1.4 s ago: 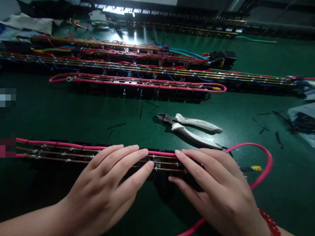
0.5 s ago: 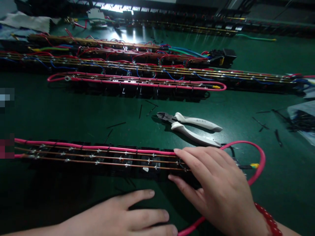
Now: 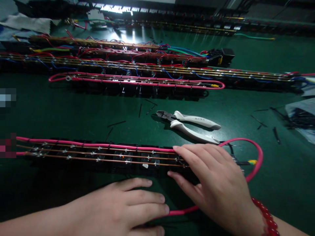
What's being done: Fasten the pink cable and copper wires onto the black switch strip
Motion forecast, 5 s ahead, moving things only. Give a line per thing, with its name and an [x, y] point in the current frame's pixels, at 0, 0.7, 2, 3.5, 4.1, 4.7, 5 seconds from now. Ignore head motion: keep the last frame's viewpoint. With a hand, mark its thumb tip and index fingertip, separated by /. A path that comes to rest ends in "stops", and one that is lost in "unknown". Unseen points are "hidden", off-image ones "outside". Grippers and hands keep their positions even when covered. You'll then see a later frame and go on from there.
black switch strip with pink cable and copper wires: [131, 159] [130, 157] [130, 151] [129, 154] [130, 151] [127, 156] [128, 156]
left hand: outside/[166, 231] outside outside unknown
right hand: [173, 166]/[174, 149] [169, 166]/[172, 148] [163, 164]/[167, 146] [160, 165]/[165, 145] [161, 163]/[165, 144] [163, 165]/[167, 146] [166, 166]/[168, 147]

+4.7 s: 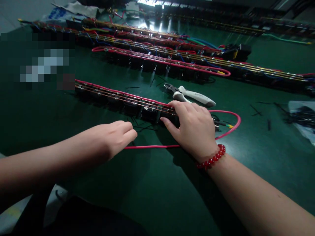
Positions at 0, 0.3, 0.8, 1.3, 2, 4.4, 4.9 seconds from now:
black switch strip with pink cable and copper wires: [138, 108] [139, 107] [141, 105] [141, 105] [143, 102] stops
black zip tie: hidden hidden hidden hidden [154, 121] [163, 124] [169, 119]
left hand: [119, 139]/[128, 143] [141, 133]/[145, 136] [145, 133]/[151, 137] [143, 137]/[143, 142] [146, 116]/[146, 129] [148, 118]/[154, 125] [147, 112]/[156, 110]
right hand: [163, 117]/[169, 106] [165, 118]/[170, 106] [168, 117]/[172, 105] [169, 118]/[172, 105] [161, 129]/[157, 123] unknown

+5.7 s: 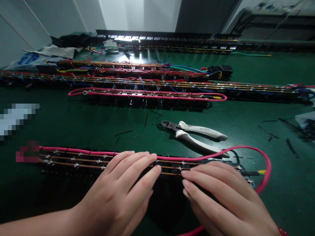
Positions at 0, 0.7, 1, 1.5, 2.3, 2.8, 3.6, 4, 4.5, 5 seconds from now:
black switch strip with pink cable and copper wires: [138, 168] [143, 175] [138, 173] stops
black zip tie: [180, 174] [168, 155] [175, 151] hidden hidden hidden hidden hidden [176, 162] [176, 164]
left hand: [148, 185]/[162, 170] [163, 178]/[171, 176] [162, 172]/[177, 158] [163, 173]/[177, 160] [165, 182]/[176, 163] [164, 183]/[174, 162] [165, 183]/[175, 164] [163, 181]/[177, 163] [162, 180]/[177, 173] [163, 180]/[179, 175]
right hand: [196, 188]/[181, 186] [191, 188]/[174, 180] [186, 180]/[174, 179] [190, 179]/[174, 176] [182, 173]/[177, 173] [182, 175]/[176, 174] [181, 175]/[177, 174] [182, 174]/[179, 174] [185, 175]/[182, 177] [185, 174]/[180, 174]

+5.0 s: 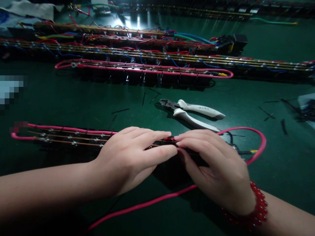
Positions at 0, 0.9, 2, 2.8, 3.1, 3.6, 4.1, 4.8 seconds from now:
black zip tie: [173, 138] [174, 139] [172, 139] [175, 141] [176, 142] [177, 141] [179, 147] [174, 143]
left hand: [160, 152]/[175, 148] [160, 152]/[175, 144] [160, 154]/[174, 145] [159, 154]/[173, 145] [159, 154]/[173, 144] [160, 151]/[169, 143] stops
right hand: [181, 147]/[177, 147] [180, 147]/[177, 148] [179, 146]/[175, 146] [183, 145]/[181, 147] [184, 144]/[181, 145] [186, 147]/[183, 144] [186, 151]/[183, 152] [177, 151]/[173, 144]

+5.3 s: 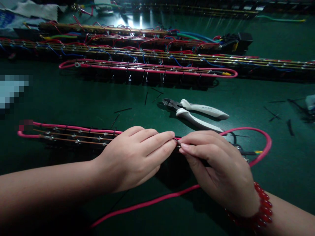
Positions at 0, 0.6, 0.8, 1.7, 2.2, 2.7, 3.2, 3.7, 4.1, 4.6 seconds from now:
black zip tie: [178, 145] [177, 145] [177, 144] [171, 127] [169, 126] stops
left hand: [162, 156]/[176, 143] [162, 153]/[173, 142] [162, 153]/[172, 144] [163, 151]/[167, 137] [163, 151]/[168, 137] [163, 151]/[168, 134] [163, 151]/[170, 135] [162, 150]/[170, 135] [161, 150]/[170, 135] [133, 182]/[126, 193]
right hand: [184, 149]/[181, 152] [184, 148]/[181, 155] [186, 148]/[182, 155] [180, 147]/[173, 141] [180, 147]/[169, 139] [179, 148]/[168, 139] [176, 150]/[169, 140] [175, 153]/[168, 140] stops

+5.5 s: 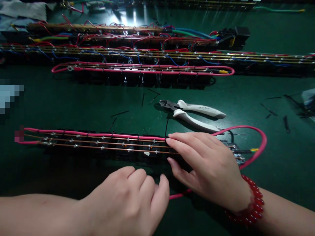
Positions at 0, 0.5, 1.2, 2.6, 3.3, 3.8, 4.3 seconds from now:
black switch strip with pink cable and copper wires: [137, 147] [137, 148] [138, 148] [121, 145] [119, 146] [118, 148] [117, 149]
black zip tie: hidden hidden [166, 166] hidden hidden [168, 153] [167, 145]
left hand: [151, 187]/[162, 179] [158, 177]/[157, 179] [158, 164]/[161, 167] [157, 156]/[167, 135] [156, 154]/[162, 137] [157, 158]/[161, 140] [156, 161]/[170, 136]
right hand: [170, 154]/[166, 142] [170, 155]/[166, 142] [171, 175]/[169, 170] unknown

